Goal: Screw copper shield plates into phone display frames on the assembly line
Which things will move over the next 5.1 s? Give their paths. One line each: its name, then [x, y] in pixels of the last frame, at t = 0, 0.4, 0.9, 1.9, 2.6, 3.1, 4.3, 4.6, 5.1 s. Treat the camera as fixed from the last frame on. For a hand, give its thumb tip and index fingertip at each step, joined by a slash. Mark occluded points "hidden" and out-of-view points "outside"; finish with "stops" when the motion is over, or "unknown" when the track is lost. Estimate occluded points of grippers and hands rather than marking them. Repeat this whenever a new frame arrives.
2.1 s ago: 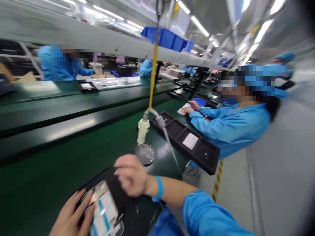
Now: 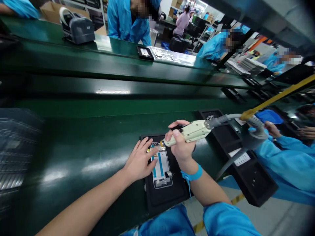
cream electric screwdriver: [192, 132] [177, 134] [175, 136] [179, 137] [175, 137] [173, 139] [198, 124] [192, 124] [190, 126]
black tray with phone display frame: [163, 171] [163, 171] [163, 171] [163, 171] [163, 171] [163, 171] [138, 106] [124, 94] [103, 94]
left hand: [155, 159]/[158, 150] [156, 161]/[159, 150] [156, 162]/[158, 151] [160, 167]/[158, 151] [161, 167]/[158, 150] [160, 167]/[158, 150] [137, 127]/[136, 121] [119, 113]/[120, 108] [142, 135]/[143, 131]
right hand: [175, 130]/[178, 123] [160, 134]/[163, 127] [158, 136]/[162, 129] [191, 139]/[166, 127] [189, 139]/[162, 129] [188, 140]/[158, 131] [208, 130]/[192, 117] [201, 126]/[183, 120] [203, 124]/[188, 120]

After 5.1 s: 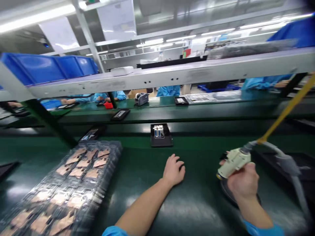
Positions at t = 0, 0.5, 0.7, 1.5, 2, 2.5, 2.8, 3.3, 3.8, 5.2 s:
cream electric screwdriver: [234, 163] [244, 155] stops
left hand: [182, 166]/[183, 162] [184, 167]/[185, 167] [185, 172]/[185, 170] [182, 166]/[183, 167] [181, 161]/[183, 165] [182, 160]/[184, 164] [182, 161]/[184, 165] [182, 162]/[185, 165] [182, 161]/[185, 164] [183, 165]/[184, 159]
right hand: [249, 160]/[231, 156] [187, 177]/[186, 165] [174, 167]/[171, 164] [179, 159]/[174, 156] [179, 156]/[173, 155] [178, 156]/[173, 155] [177, 157]/[173, 155] [177, 157]/[173, 154] [176, 157]/[173, 154] [179, 161]/[177, 155]

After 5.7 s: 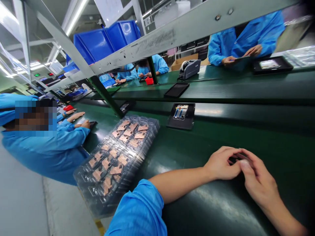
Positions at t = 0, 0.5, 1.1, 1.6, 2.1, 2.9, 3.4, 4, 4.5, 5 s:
left hand: [244, 167]/[245, 154] [242, 160]/[244, 151] [243, 161]/[245, 152] [239, 153]/[242, 146] [239, 152]/[240, 146] [241, 152]/[237, 145] [238, 149]/[234, 144] [244, 151]/[237, 145] [243, 152]/[236, 145] [240, 152]/[235, 145]
right hand: [241, 164]/[239, 152] [242, 162]/[237, 151] [242, 161]/[238, 150] [244, 157]/[238, 145] [245, 156]/[241, 144] [242, 154]/[240, 144] [240, 152]/[240, 142] [237, 150]/[239, 142] stops

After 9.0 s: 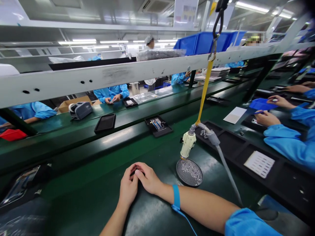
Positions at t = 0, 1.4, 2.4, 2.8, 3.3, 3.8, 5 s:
black tray with phone display frame: [158, 126] [158, 126] [158, 126] [158, 126] [158, 126] [164, 125] [147, 162]
left hand: [137, 171]/[137, 165] [137, 171]/[137, 165] [137, 171]/[137, 165] [137, 170]/[136, 164] [145, 145]/[140, 139] [146, 143]/[143, 142] [131, 185]/[128, 181]
right hand: [137, 172]/[133, 166] [137, 172]/[133, 166] [137, 172]/[134, 167] [137, 170]/[134, 165] [139, 174]/[138, 178] [137, 171]/[136, 172] [140, 175]/[137, 173]

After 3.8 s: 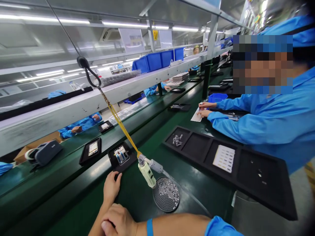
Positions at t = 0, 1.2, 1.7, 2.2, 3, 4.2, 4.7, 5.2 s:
black tray with phone display frame: [122, 157] [99, 216] outside outside outside stops
left hand: [120, 175]/[119, 174] outside unknown
right hand: [102, 226]/[102, 227] [101, 235]/[99, 233] outside outside outside outside outside outside

